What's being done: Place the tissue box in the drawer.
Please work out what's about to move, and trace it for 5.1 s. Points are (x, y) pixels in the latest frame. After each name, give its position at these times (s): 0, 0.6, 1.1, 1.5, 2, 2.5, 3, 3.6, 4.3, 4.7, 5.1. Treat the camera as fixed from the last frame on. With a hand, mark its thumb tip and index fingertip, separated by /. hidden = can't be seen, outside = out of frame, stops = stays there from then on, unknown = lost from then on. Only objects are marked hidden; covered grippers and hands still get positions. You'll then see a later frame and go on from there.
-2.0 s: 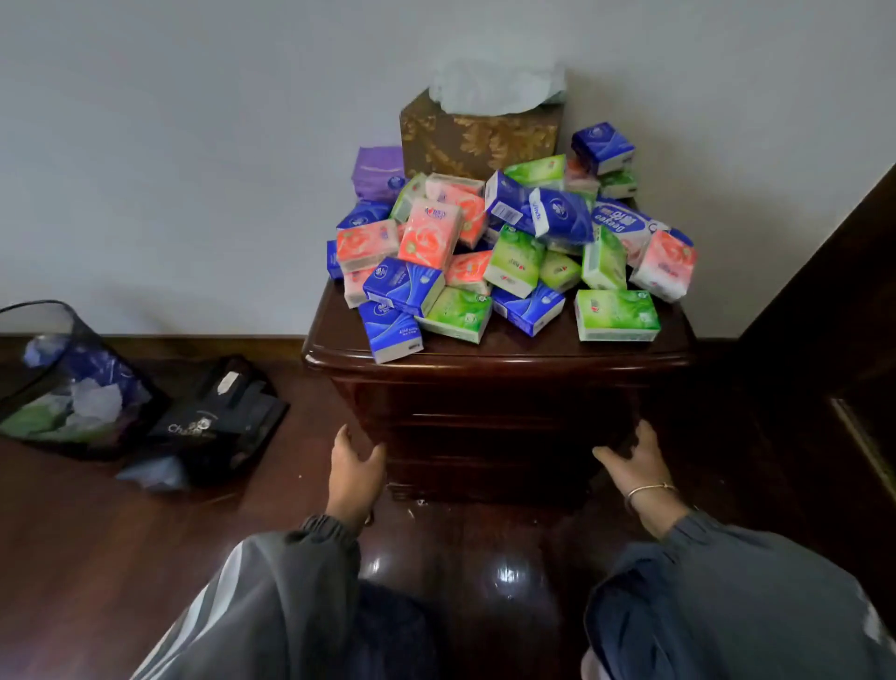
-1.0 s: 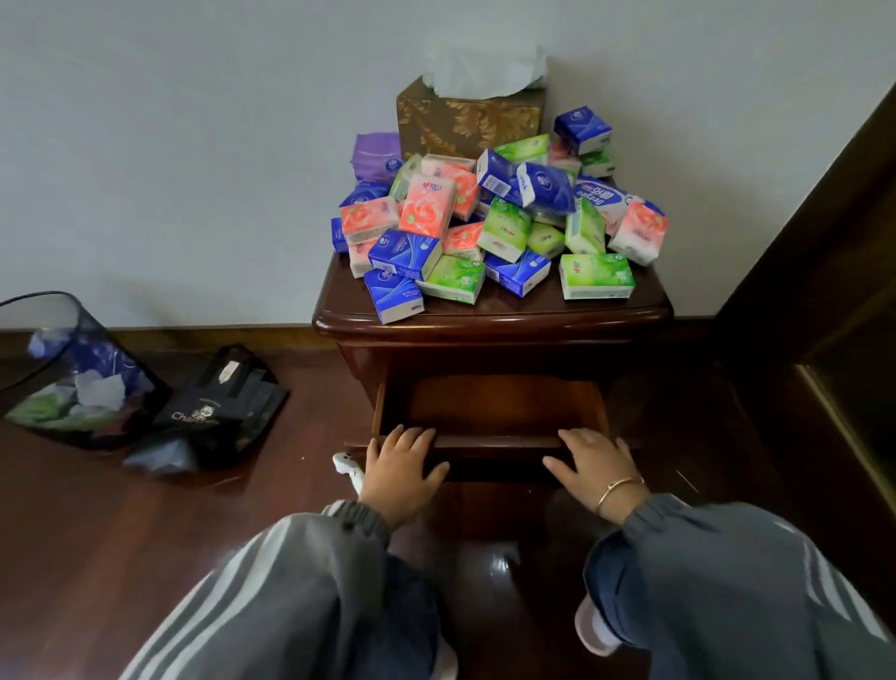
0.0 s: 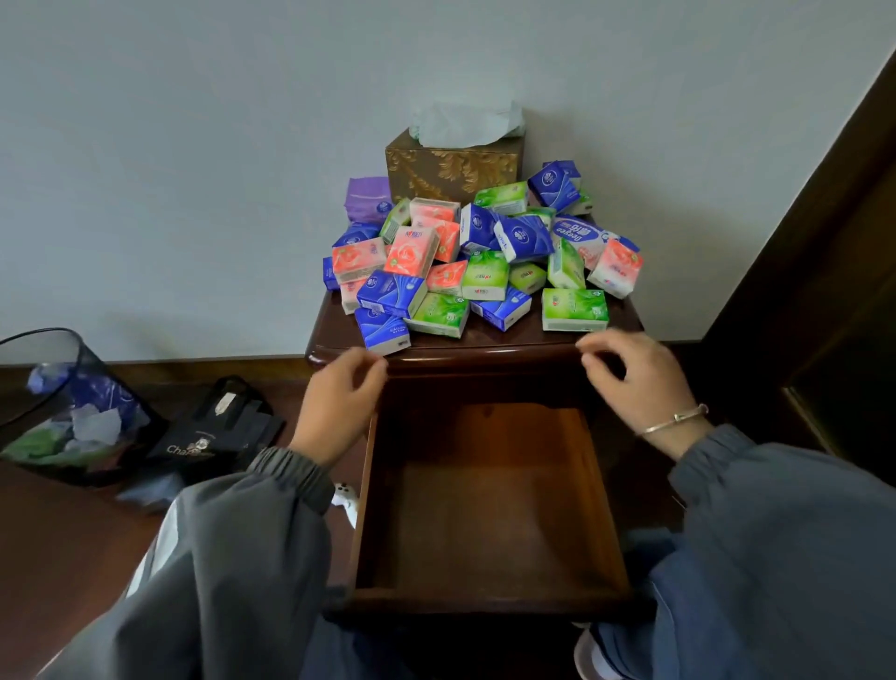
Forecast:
pair of blue tissue packs: (386, 310) (386, 310) (386, 296) (378, 319) (358, 352) (371, 366) (387, 358) (401, 360) (458, 413) (462, 428) (429, 445)
green tissue pack: (574, 310) (574, 310) (574, 310) (574, 310) (574, 310) (603, 316) (627, 321) (605, 395) (503, 517) stops
green tissue pack: (566, 264) (566, 264) (566, 264) (566, 264) (566, 264) (572, 268) (578, 273) (572, 270) (576, 281) (576, 281) (583, 297)
pink tissue pack: (616, 268) (616, 268) (616, 268) (616, 268) (616, 268) (623, 270) (634, 381) (644, 481) stops
blue tissue pack: (522, 238) (522, 238) (522, 238) (522, 238) (522, 238) (519, 262) (522, 279) (526, 289) (539, 296) stops
left hand: (383, 362)/(387, 369) (410, 298)/(369, 271) (411, 285)/(344, 308) (400, 299)/(341, 329) (375, 335)/(340, 338) (388, 354)/(363, 344) (405, 346)/(380, 335) (420, 348)/(392, 336) (479, 417)/(462, 389) (480, 432)/(468, 407) (448, 453)/(437, 423)
right hand: (587, 358)/(579, 347) (547, 339)/(560, 295) (548, 338)/(561, 294) (548, 338)/(561, 294) (537, 336)/(561, 277) (492, 332)/(513, 251) (501, 328)/(513, 277) (502, 330)/(511, 266) (607, 374)/(606, 339) (578, 320)/(585, 291) (580, 308)/(585, 289)

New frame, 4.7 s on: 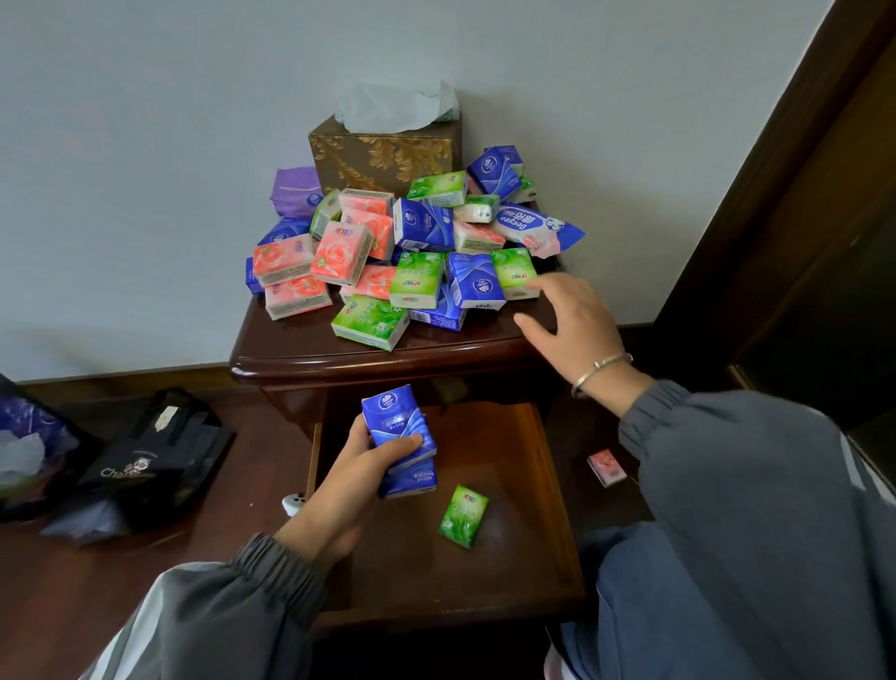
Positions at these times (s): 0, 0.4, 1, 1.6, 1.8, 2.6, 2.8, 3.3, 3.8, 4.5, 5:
pair of blue tissue packs: (400, 439) (366, 459) (332, 498) (301, 508) (277, 503) (237, 514) (244, 512) (333, 535) (392, 547) (377, 574) (376, 575)
green tissue pack: (463, 516) (463, 516) (463, 516) (463, 516) (454, 527) (344, 583) (347, 588) hidden hidden hidden hidden
green tissue pack: (514, 273) (527, 288) (537, 320) (456, 515) (456, 514) (348, 569) (338, 579) stops
left hand: (421, 441)/(409, 413) (387, 466)/(378, 433) (354, 502)/(346, 470) (321, 512)/(305, 486) (295, 503)/(277, 480) (257, 508)/(236, 492) (265, 507)/(242, 491) (346, 558)/(324, 498) (305, 529)/(302, 531) (320, 543)/(320, 536) (370, 345)/(350, 316)
right hand: (520, 314)/(527, 283) (524, 301)/(530, 280) (518, 354)/(542, 290) (448, 557)/(458, 491) (454, 551)/(459, 487) (352, 562)/(362, 533) (341, 576)/(352, 548) (331, 509)/(332, 497) (393, 534)/(400, 521) (372, 571)/(379, 516) (476, 324)/(492, 291)

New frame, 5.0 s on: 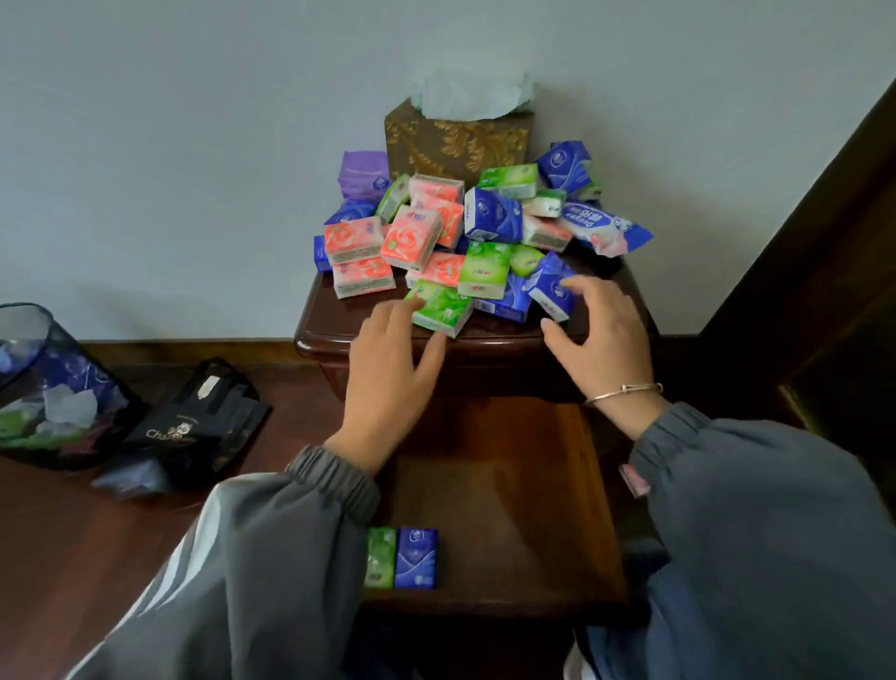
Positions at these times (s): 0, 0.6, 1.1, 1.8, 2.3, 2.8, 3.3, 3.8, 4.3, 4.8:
blue tissue pack: (550, 286) (560, 288) (550, 283) (403, 336) (348, 344) (354, 344) (353, 365) (339, 449) (334, 485) (346, 476)
green tissue pack: (484, 269) (498, 254) (493, 284) hidden hidden hidden hidden hidden hidden hidden
green tissue pack: (441, 307) (441, 307) (441, 307) (441, 307) (425, 307) (426, 309) (496, 276) (514, 280) (467, 511) (476, 511)
blue tissue pack: (505, 300) (505, 300) (505, 300) (505, 300) (505, 300) (505, 300) (477, 296) (486, 286) (453, 530) (463, 556)
left hand: (441, 330)/(422, 301) (504, 279)/(466, 248) (490, 283)/(477, 287) (416, 324)/(430, 326) (354, 331)/(361, 325) (360, 330)/(364, 326) (358, 352)/(364, 344) (348, 439)/(356, 429) (342, 474)/(346, 467) (355, 465)/(357, 460)
right hand: (545, 318)/(564, 286) (536, 313)/(568, 270) (530, 309)/(558, 262) (422, 394)/(427, 281) (417, 329)/(441, 289) (428, 325)/(433, 289) (491, 305)/(521, 260) (494, 303)/(532, 259) (453, 539)/(480, 504) (456, 536)/(479, 519)

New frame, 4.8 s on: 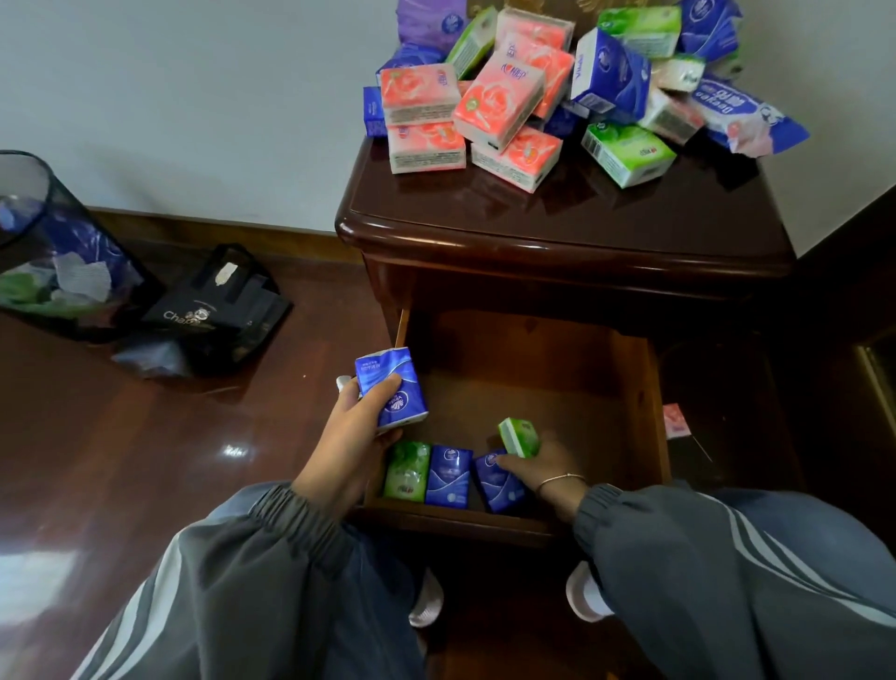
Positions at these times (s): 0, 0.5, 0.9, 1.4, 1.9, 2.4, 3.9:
blue tissue pack: (391, 387) (413, 388) (438, 408) (517, 424) (489, 478) (491, 469) (491, 469)
green tissue pack: hidden hidden hidden (457, 425) (432, 408) (524, 437) (533, 472)
green tissue pack: (518, 437) (538, 472) (529, 488) (533, 497) (533, 497) (533, 497) hidden
left hand: (399, 376)/(400, 371) (421, 376)/(417, 369) (454, 400)/(439, 390) (461, 404)/(460, 413) (431, 402)/(429, 392) (451, 419)/(440, 396) (548, 93)/(486, 41)
right hand: (493, 459)/(517, 446) (516, 471)/(544, 465) (537, 461)/(547, 460) (527, 415)/(527, 408) (493, 457)/(500, 445) (540, 422)/(542, 413) (644, 219)/(688, 175)

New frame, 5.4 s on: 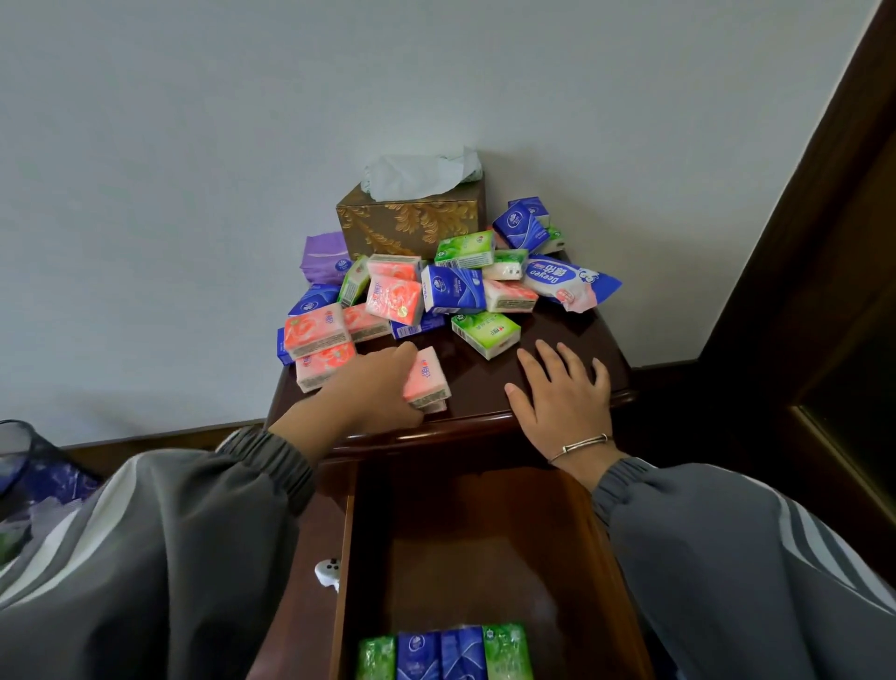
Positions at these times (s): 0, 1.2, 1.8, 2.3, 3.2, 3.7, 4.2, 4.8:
pair of pink tissue packs: (426, 380) (419, 371) (405, 371) stops
blue tissue pack: (454, 289) (466, 317) (485, 379) stops
green tissue pack: (486, 332) hidden (469, 326) (466, 323) (460, 251) (464, 259) (463, 271) (460, 265)
green tissue pack: (465, 250) (465, 250) (465, 250) (465, 250) (445, 259) stops
left hand: (425, 411)/(416, 367) (426, 388)/(390, 372) (420, 384)/(384, 361) stops
right hand: (512, 385)/(526, 353) (449, 331)/(467, 284) (453, 318)/(483, 294) (456, 334)/(486, 298) (465, 285)/(473, 234) (462, 295)/(472, 241) (456, 306)/(466, 242) (449, 297)/(472, 243)

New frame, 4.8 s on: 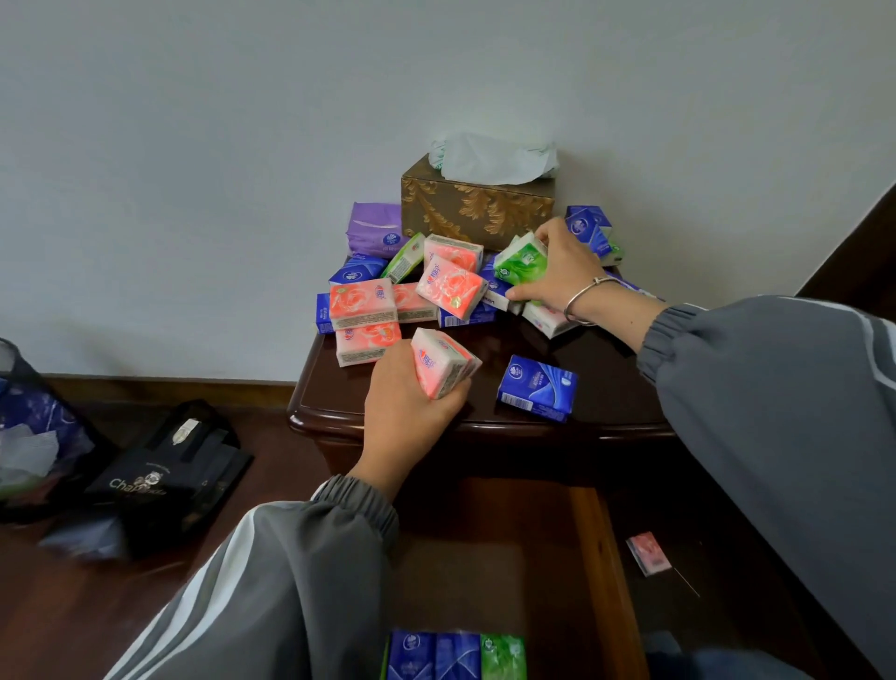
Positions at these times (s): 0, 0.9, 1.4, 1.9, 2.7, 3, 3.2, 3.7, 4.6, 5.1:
pair of pink tissue packs: (444, 362) (397, 592) (422, 585) (436, 591) (538, 621) (597, 657) (602, 654) (604, 649) outside outside
green tissue pack: (522, 262) (557, 671) outside hidden hidden hidden hidden hidden hidden hidden
green tissue pack: (512, 252) (552, 620) (557, 666) (551, 678) stops
left hand: (469, 379)/(434, 351) (434, 593)/(403, 575) (452, 589)/(419, 583) (466, 599)/(429, 587) outside/(496, 591) outside outside outside/(547, 646) outside/(554, 669) outside/(552, 666)
right hand: (505, 293)/(537, 241) (518, 638)/(552, 610) (552, 659)/(550, 619) outside/(559, 651) (555, 623)/(537, 577) (600, 644)/(561, 598) (607, 632)/(570, 598) (608, 622)/(569, 592) (606, 673)/(586, 643) (602, 662)/(579, 635)

